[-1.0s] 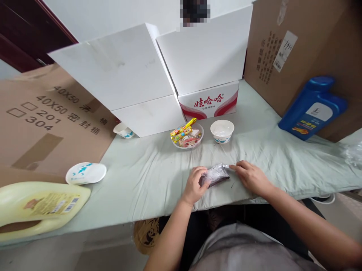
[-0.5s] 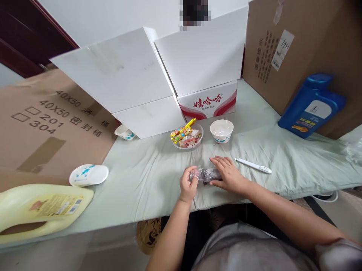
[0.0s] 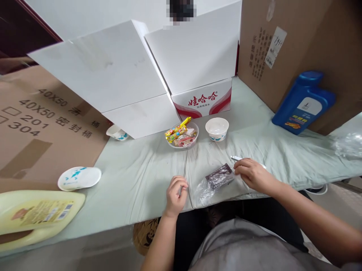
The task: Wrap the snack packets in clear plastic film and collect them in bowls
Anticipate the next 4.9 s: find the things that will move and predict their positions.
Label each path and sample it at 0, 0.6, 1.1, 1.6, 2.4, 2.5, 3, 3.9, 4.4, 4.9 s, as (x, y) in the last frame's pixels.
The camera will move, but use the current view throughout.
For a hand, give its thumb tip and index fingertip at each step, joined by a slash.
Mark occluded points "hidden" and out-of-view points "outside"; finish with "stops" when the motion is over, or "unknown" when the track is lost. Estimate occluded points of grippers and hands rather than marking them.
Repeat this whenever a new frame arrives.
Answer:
dark brown snack packet: (219, 176) (219, 181) (217, 177) (216, 176) (217, 179) (217, 180) (217, 180) (183, 133) (186, 135) (186, 135)
clear plastic film sheet: (212, 186) (221, 192) (223, 192) (217, 190) (227, 186) (228, 186) (229, 182) (211, 179) stops
left hand: (183, 186)/(187, 188) (200, 181)/(202, 181) (220, 188)/(223, 185) (214, 187)/(217, 175) (208, 189)/(217, 181) (209, 189)/(218, 181) (208, 190)/(217, 181) (178, 135)/(178, 128) (222, 210)/(224, 190) (204, 205)/(211, 208)
right hand: (242, 173)/(235, 178) (239, 200)/(238, 204) (236, 192)/(230, 182) (227, 189)/(222, 188) (232, 168)/(230, 167) (232, 168)/(229, 167) (249, 153)/(242, 153) (229, 187)/(226, 167) (228, 185)/(227, 165) (214, 190)/(207, 182)

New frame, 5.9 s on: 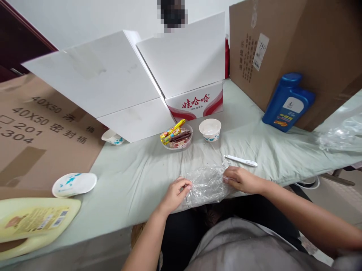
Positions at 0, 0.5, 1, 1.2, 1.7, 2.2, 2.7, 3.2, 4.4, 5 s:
clear plastic film sheet: (206, 184) (206, 184) (209, 188) (204, 190) (208, 184) (203, 185) (201, 185) (204, 186) (194, 188) (199, 185)
left hand: (189, 186)/(191, 187) (186, 180)/(187, 178) (198, 180)/(199, 179) (212, 185)/(216, 180) (205, 181)/(205, 173) (179, 185)/(176, 186) (174, 180)/(175, 183) (174, 182)/(173, 180) (165, 186)/(164, 180) (193, 210)/(188, 186)
right hand: (224, 179)/(228, 185) (227, 168)/(224, 167) (223, 178)/(222, 180) (222, 187)/(218, 188) (224, 174)/(221, 175) (229, 171)/(226, 171) (226, 170)/(225, 170) (226, 166)/(226, 166) (212, 188)/(207, 174) (220, 204)/(213, 174)

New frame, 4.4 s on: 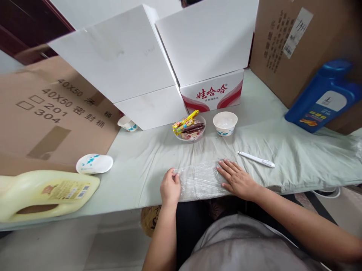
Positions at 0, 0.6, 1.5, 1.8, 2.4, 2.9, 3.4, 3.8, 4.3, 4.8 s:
clear plastic film sheet: (203, 181) (208, 179) (206, 176) (204, 175) (220, 180) (228, 171) (227, 169) (226, 171) (223, 165) (227, 172)
left hand: (174, 175)/(174, 170) (200, 202)/(197, 178) (178, 180)/(174, 174) (196, 183)/(190, 169) (221, 191)/(217, 178) (229, 206)/(233, 183) (228, 205)/(232, 183) (219, 171)/(223, 169) (222, 169)/(226, 167) (224, 173)/(227, 169)
right hand: (222, 183)/(217, 169) (229, 200)/(223, 170) (232, 167)/(233, 165) (218, 187)/(215, 168) (252, 194)/(243, 192) (233, 170)/(225, 173) (220, 155)/(218, 151) (219, 155)/(218, 152) (225, 173)/(224, 171) (231, 193)/(228, 185)

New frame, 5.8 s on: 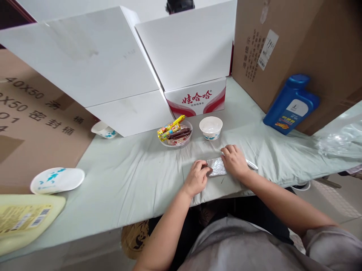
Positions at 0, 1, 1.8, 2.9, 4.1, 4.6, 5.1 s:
dark brown snack packet: (180, 133) (180, 133) (180, 133) (228, 124) (240, 96) stops
clear plastic film sheet: (216, 166) (209, 120) hidden hidden hidden hidden hidden
clear bowl of snack packets: (175, 134) (175, 134) (175, 134) (224, 124) (239, 100) stops
white paper bowl with teal print: (211, 128) (211, 128) (247, 104) (232, 86) stops
white paper bowl with teal print: (104, 130) (104, 130) (104, 130) (104, 130) (104, 130) (108, 133) (111, 136)
left hand: (203, 174)/(213, 171) (196, 167)/(199, 164) (195, 166)/(199, 164) (196, 167)/(199, 165) (124, 141)/(129, 141) (108, 119)/(104, 118) (108, 124)/(104, 123)
right hand: (219, 157)/(219, 155) (211, 125)/(206, 121) (242, 112)/(240, 111) (235, 130)/(237, 128) (172, 158)/(173, 157) unknown

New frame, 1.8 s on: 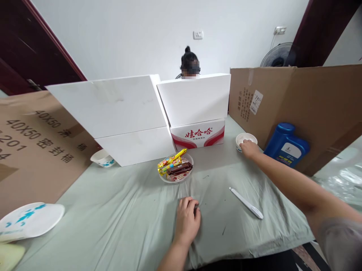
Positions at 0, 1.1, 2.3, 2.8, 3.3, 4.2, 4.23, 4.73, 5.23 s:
dark brown snack packet: (180, 169) (229, 159) (238, 133) stops
clear bowl of snack packets: (176, 169) (224, 158) (237, 135) stops
white paper bowl with teal print: (245, 142) (232, 123) stops
white paper bowl with teal print: (103, 158) (103, 158) (103, 158) (107, 162) (110, 165) (148, 214) (148, 215) (199, 184) (204, 178)
pink translucent plastic dish: hidden hidden hidden hidden hidden (102, 216) (104, 215) (127, 210) (127, 208)
pile of film-wrapped snack packets: hidden hidden (95, 141) (95, 141) (91, 147) (105, 197) (108, 197) (121, 197) (123, 195)
left hand: (195, 208)/(199, 205) (196, 208)/(199, 206) (123, 174)/(128, 173) (112, 148)/(109, 146) (111, 153)/(107, 151) (144, 200)/(141, 200) (147, 201)/(144, 201) (117, 230)/(106, 231) (118, 226)/(123, 216)
right hand: (242, 148)/(240, 147) (236, 166)/(238, 163) (170, 195)/(171, 194) unknown

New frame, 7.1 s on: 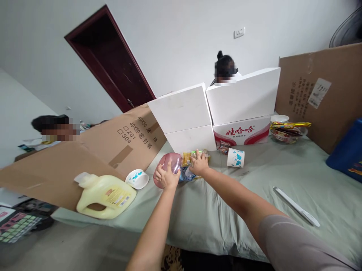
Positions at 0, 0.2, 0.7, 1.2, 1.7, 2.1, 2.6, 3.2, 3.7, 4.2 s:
white paper bowl with teal print: (236, 158) (236, 158) (236, 158) (236, 157) (276, 155) stops
pink translucent plastic dish: (168, 169) (162, 164) (147, 192) (158, 204) (241, 167) (238, 157) stops
red-brown snack packet in film: (224, 148) (224, 148) (224, 148) (224, 148) (224, 148) (224, 148) (223, 146) (221, 141) (242, 191) (240, 189)
white pen-shaped utility knife: (297, 206) (297, 206) (297, 206) (297, 206) (297, 206) (297, 206) (297, 206) (297, 206) (286, 192) (277, 192)
left hand: (178, 170)/(170, 161) (170, 169)/(158, 164) (132, 200)/(126, 201) (141, 221)/(146, 217) (216, 168)/(224, 171) (224, 159)/(226, 160) (219, 148)/(220, 142) (221, 144)/(222, 137) (235, 182)/(234, 189) (232, 187)/(226, 182)
right hand: (189, 169)/(190, 157) (193, 165)/(195, 156) (203, 170)/(204, 155) (229, 169)/(223, 162) (278, 163)/(276, 157) (281, 197)/(276, 192) (282, 208)/(278, 205) (283, 208)/(278, 205) (283, 206)/(276, 197) (282, 203)/(272, 195)

